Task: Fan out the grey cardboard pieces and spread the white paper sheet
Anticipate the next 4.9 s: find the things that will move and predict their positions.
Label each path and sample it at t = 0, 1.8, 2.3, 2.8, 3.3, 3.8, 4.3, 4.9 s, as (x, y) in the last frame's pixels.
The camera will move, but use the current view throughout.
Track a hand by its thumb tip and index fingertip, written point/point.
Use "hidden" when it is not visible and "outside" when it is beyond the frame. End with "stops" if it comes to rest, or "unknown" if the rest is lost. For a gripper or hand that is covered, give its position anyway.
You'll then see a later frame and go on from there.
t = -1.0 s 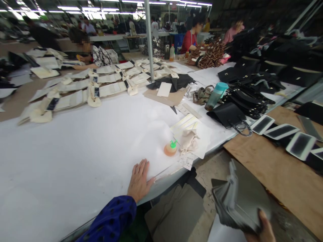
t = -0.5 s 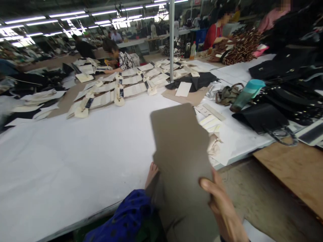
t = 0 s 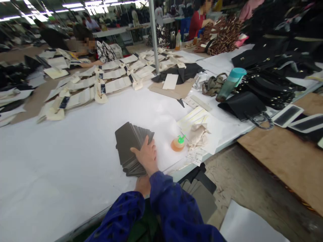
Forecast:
thick stack of grey cardboard pieces: (133, 147) (139, 149) stops
thin stack of grey cardboard pieces: (201, 198) (117, 161) (108, 167) stops
stack of black panels: (204, 179) (204, 179) (204, 179) (189, 195) (188, 195) (187, 198) (188, 204) (188, 212)
left hand: (158, 175)/(156, 170) (158, 171)/(157, 162) (160, 172)/(156, 158) stops
right hand: (135, 146)/(143, 138) (117, 145)/(122, 137) (198, 184)/(205, 178) (202, 192)/(205, 192) (197, 169)/(204, 164) (197, 167)/(201, 164) unknown

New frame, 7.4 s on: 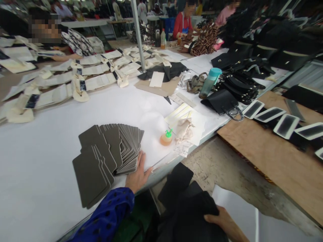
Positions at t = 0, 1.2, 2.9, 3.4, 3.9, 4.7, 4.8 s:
stack of black panels: hidden hidden (208, 198) (237, 176) (264, 156) stops

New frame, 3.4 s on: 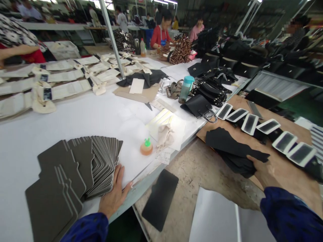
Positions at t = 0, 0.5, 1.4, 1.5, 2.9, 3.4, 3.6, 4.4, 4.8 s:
stack of black panels: (216, 176) (235, 153) stops
single black panel: (160, 200) (160, 200) (159, 199) (159, 199) (234, 145) stops
large white paper sheet: (233, 220) (233, 220) (233, 220) (233, 220) outside (209, 224) (198, 204) (188, 194) (202, 199)

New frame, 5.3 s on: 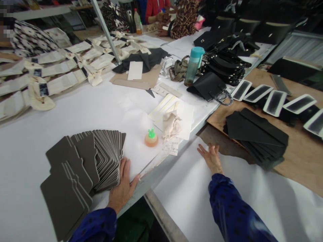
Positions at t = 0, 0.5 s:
right hand: (207, 145)/(207, 142) (184, 173)/(188, 163)

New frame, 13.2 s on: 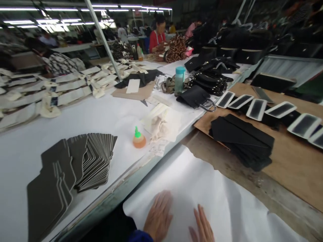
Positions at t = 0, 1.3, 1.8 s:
large white paper sheet: (202, 202) (203, 194) (211, 225)

